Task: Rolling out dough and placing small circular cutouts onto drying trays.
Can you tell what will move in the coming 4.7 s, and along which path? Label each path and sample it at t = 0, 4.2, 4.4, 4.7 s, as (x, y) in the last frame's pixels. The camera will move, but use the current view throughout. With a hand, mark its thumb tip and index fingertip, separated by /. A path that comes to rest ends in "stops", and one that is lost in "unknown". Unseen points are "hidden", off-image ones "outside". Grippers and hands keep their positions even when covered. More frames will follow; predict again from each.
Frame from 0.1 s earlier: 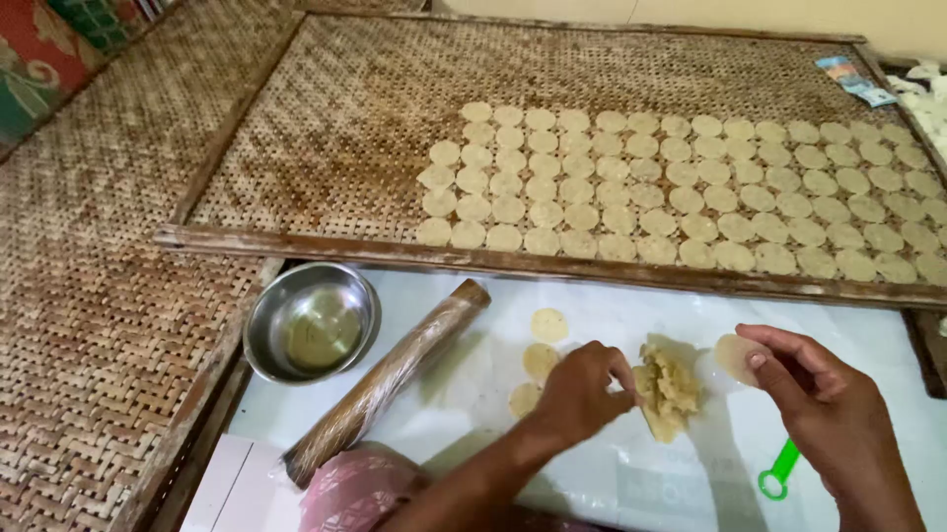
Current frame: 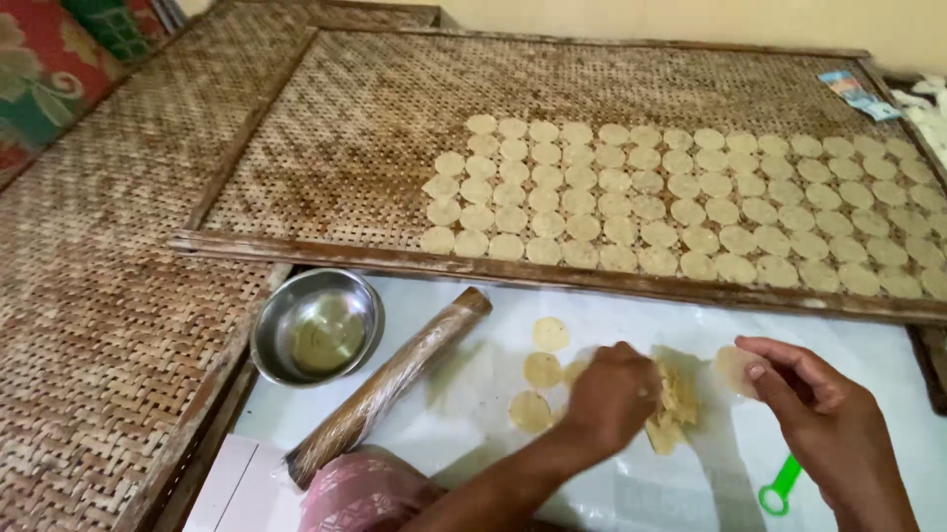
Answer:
round dough cutout: (737, 369) (444, 151) stops
right hand: (753, 369)/(743, 347) (497, 139)/(493, 133) (548, 189)/(561, 187) (621, 314)/(620, 309)

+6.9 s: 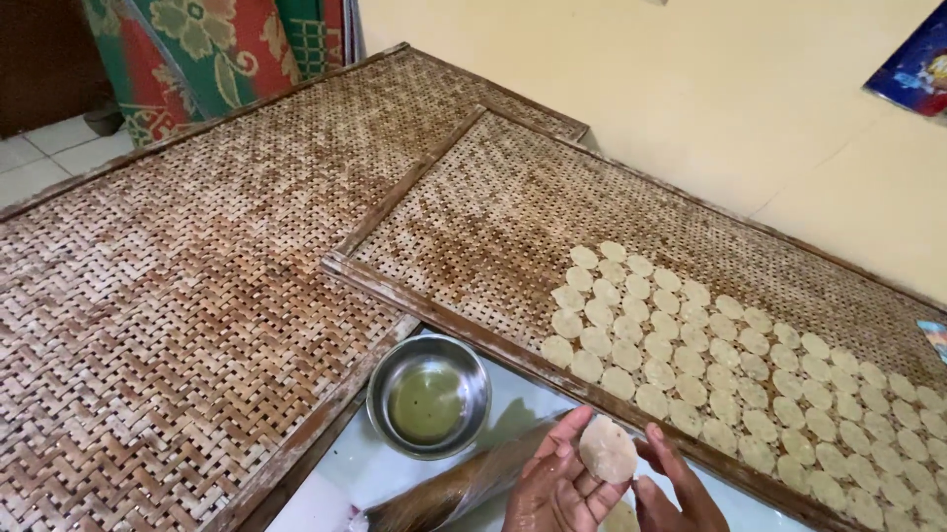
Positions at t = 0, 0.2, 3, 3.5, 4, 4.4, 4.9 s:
round dough cutout: (607, 449) (604, 453) (591, 220) stops
right hand: (648, 485)/(651, 445) (655, 463)/(640, 437) (601, 225)/(608, 225) (600, 227)/(613, 225) (685, 411)/(688, 409) outside outside

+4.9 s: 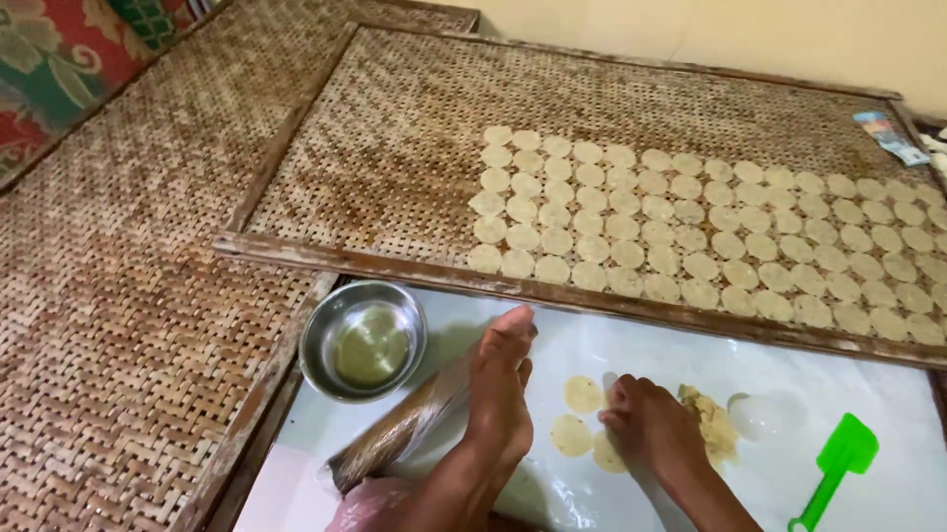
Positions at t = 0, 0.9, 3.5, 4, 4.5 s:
round dough cutout: (616, 399) (624, 405) (435, 236) (438, 244) (438, 244)
right hand: (603, 419)/(622, 405) (632, 398)/(629, 395) (474, 238)/(471, 231) (479, 231)/(475, 220) (560, 274)/(550, 252)

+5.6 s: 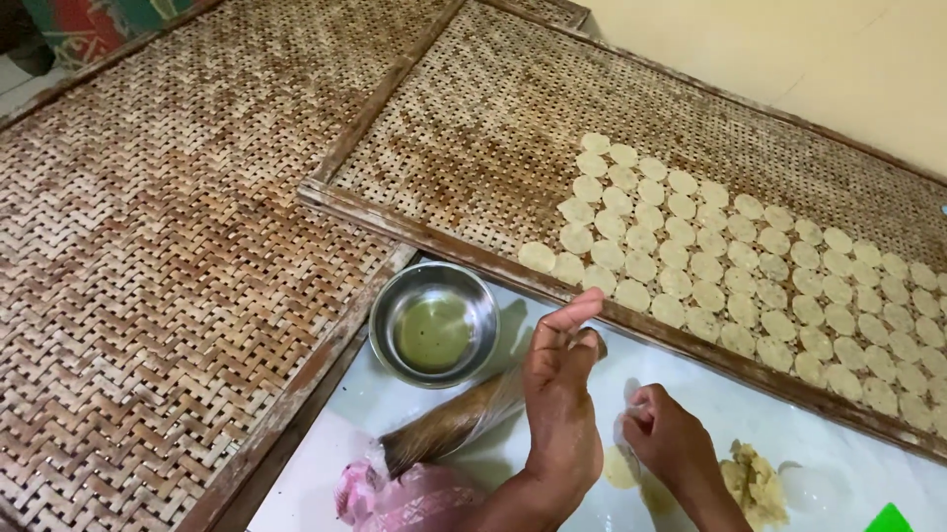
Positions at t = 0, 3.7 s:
round dough cutout: (629, 424) (546, 230)
left hand: (592, 345)/(596, 314) (672, 369)/(693, 358)
right hand: (621, 423)/(638, 406) (613, 228)/(608, 215)

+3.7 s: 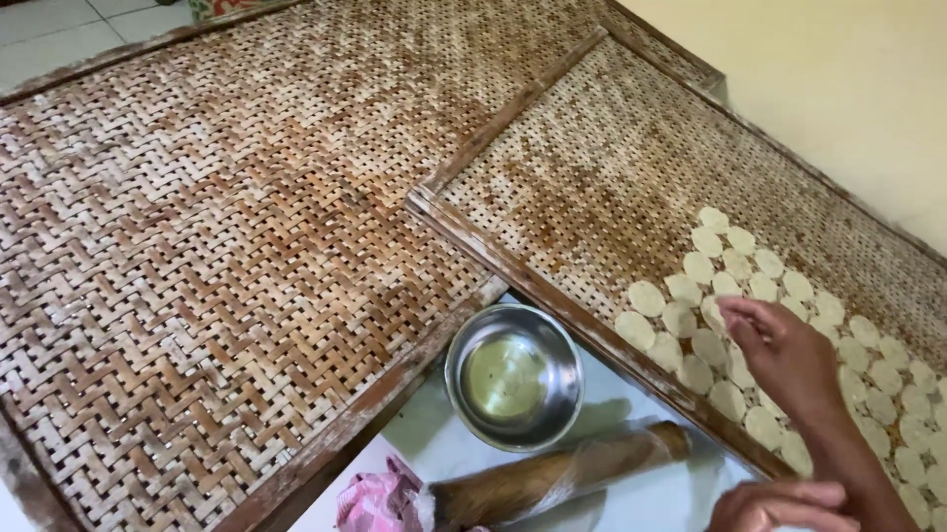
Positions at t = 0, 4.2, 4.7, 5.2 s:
right hand: (732, 321)/(726, 303) (674, 259)/(671, 248) (678, 265)/(679, 249) (749, 294)/(733, 277)

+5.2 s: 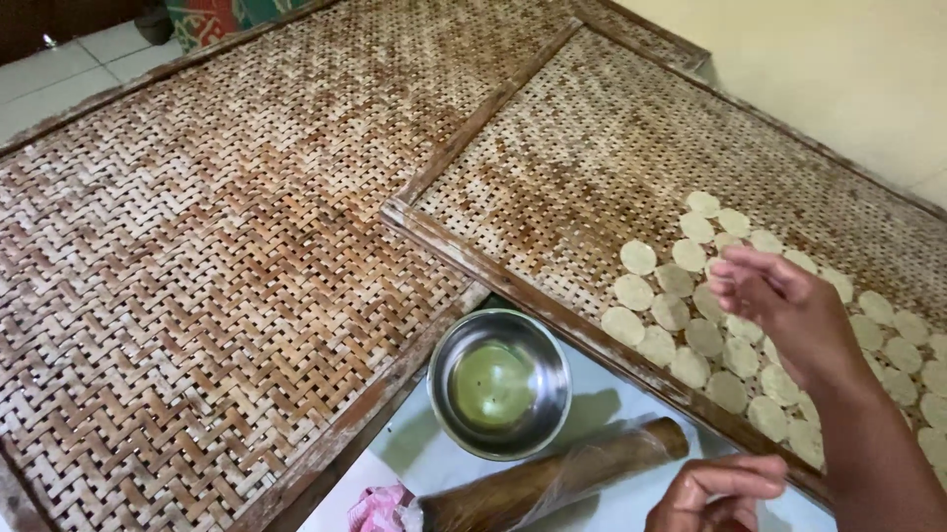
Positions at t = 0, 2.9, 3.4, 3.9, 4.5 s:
right hand: (739, 274)/(724, 257) (683, 218)/(680, 208) (686, 221)/(676, 208) (717, 216)/(711, 208) outside

